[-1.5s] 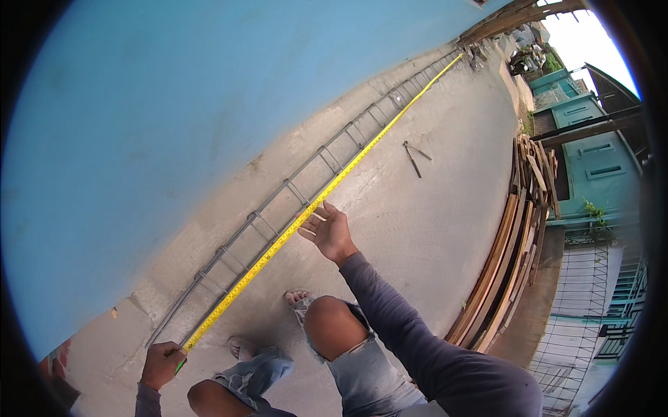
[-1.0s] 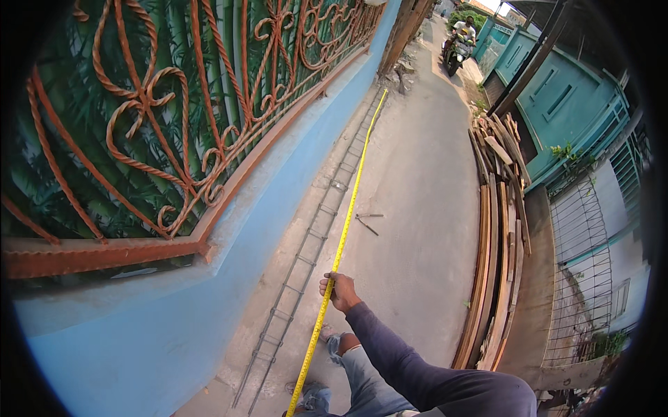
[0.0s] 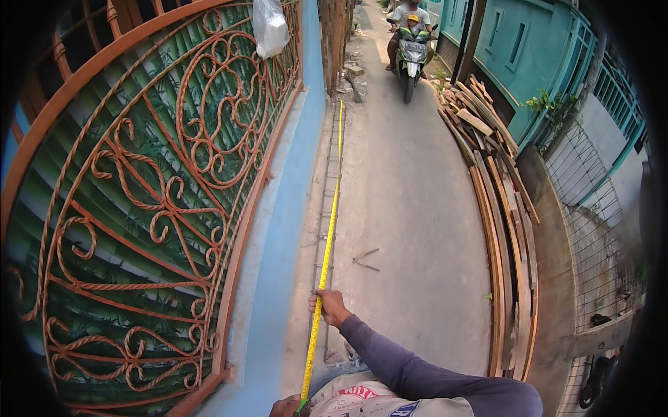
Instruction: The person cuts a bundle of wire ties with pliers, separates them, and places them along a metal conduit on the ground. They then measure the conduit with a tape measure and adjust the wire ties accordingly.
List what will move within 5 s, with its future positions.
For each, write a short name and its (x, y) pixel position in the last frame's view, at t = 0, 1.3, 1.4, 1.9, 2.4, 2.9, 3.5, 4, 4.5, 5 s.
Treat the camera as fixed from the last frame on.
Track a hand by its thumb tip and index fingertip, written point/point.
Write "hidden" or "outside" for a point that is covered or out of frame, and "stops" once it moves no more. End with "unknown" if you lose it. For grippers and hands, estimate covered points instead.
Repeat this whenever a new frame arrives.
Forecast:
green and black tape measure with yellow blade: (302, 408) (294, 344) (294, 341) (295, 344) (303, 353) (331, 329) (371, 240) (372, 168) (360, 115) (365, 81)
left hand: (299, 395)/(309, 401) (288, 326)/(299, 330) (287, 325)/(299, 328) (290, 327)/(302, 329) (299, 332)/(309, 338) (329, 305)/(337, 311) (372, 216)/(374, 226) (373, 147)/(377, 157) (370, 95)/(369, 106) (375, 64)/(373, 72)
right hand: (317, 290)/(313, 293) (310, 233)/(306, 235) (309, 228)/(306, 232) (318, 231)/(315, 233) (315, 259)/(313, 261) (335, 237)/(331, 239) (362, 182)/(359, 186) (388, 139)/(387, 142) (419, 112)/(419, 114) (412, 91)/(410, 93)

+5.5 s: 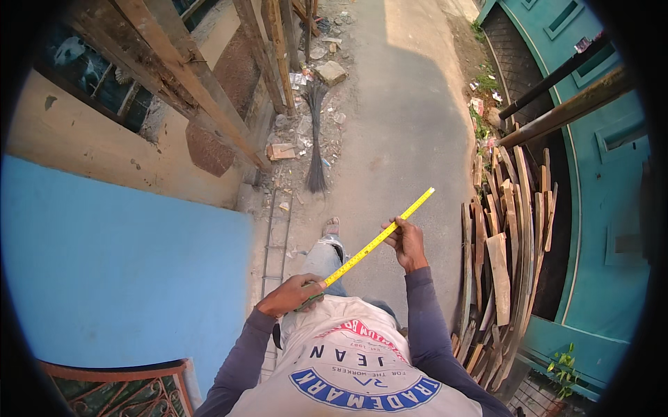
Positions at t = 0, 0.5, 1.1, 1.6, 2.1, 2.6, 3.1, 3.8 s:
green and black tape measure with yellow blade: (311, 296) (349, 112) (385, 17) outside outside outside outside outside
left hand: (325, 293)/(326, 296) (359, 105)/(352, 116) (377, 8)/(376, 19) outside outside outside stops
right hand: (400, 218)/(392, 220) (396, 119)/(390, 134) (383, 13)/(376, 22) outside outside outside outside outside

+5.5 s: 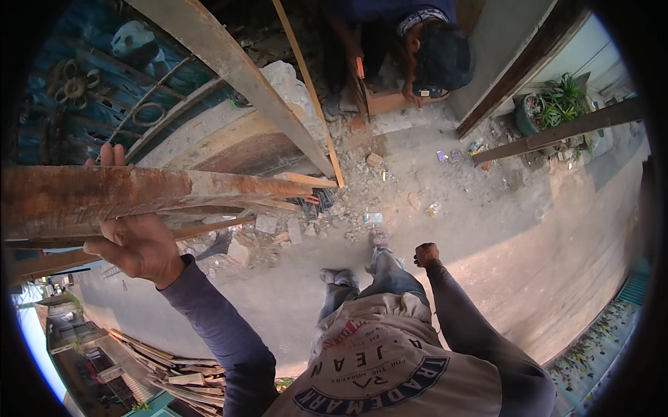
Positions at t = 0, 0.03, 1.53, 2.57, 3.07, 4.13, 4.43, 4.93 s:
left hand: (85, 246)/(96, 171) (76, 241)/(90, 157) (267, 348)/(270, 345) (205, 364)/(210, 362) (174, 354)/(179, 353) (159, 317)/(165, 320) stops
right hand: (420, 251)/(416, 256) (415, 253)/(411, 258) (377, 271)/(382, 267) (190, 280)/(193, 281) (196, 278)/(197, 272) (170, 273)/(173, 272) (180, 271)/(182, 269) (187, 267)/(189, 265)

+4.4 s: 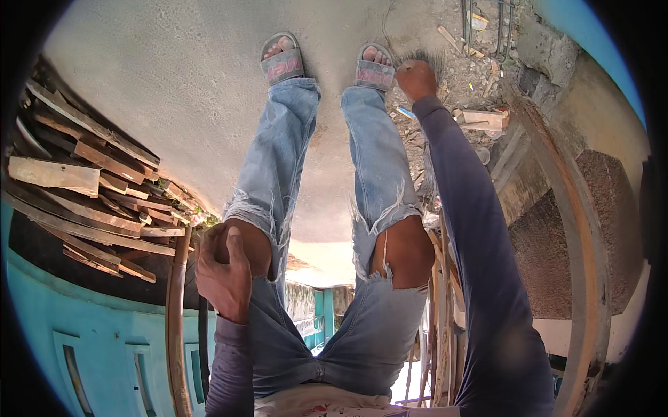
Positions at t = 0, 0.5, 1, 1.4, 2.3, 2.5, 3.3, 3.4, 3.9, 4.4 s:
thin metal wire tie: hidden hidden (384, 37) (399, 41) hidden hidden hidden hidden hidden hidden
left hand: (232, 232)/(219, 228) (219, 225)/(210, 224) (227, 232)/(216, 230) (235, 235)/(224, 233) unknown
right hand: (399, 67)/(404, 68) (398, 60)/(402, 60) (387, 43)/(396, 44) (404, 15)/(402, 17) unknown

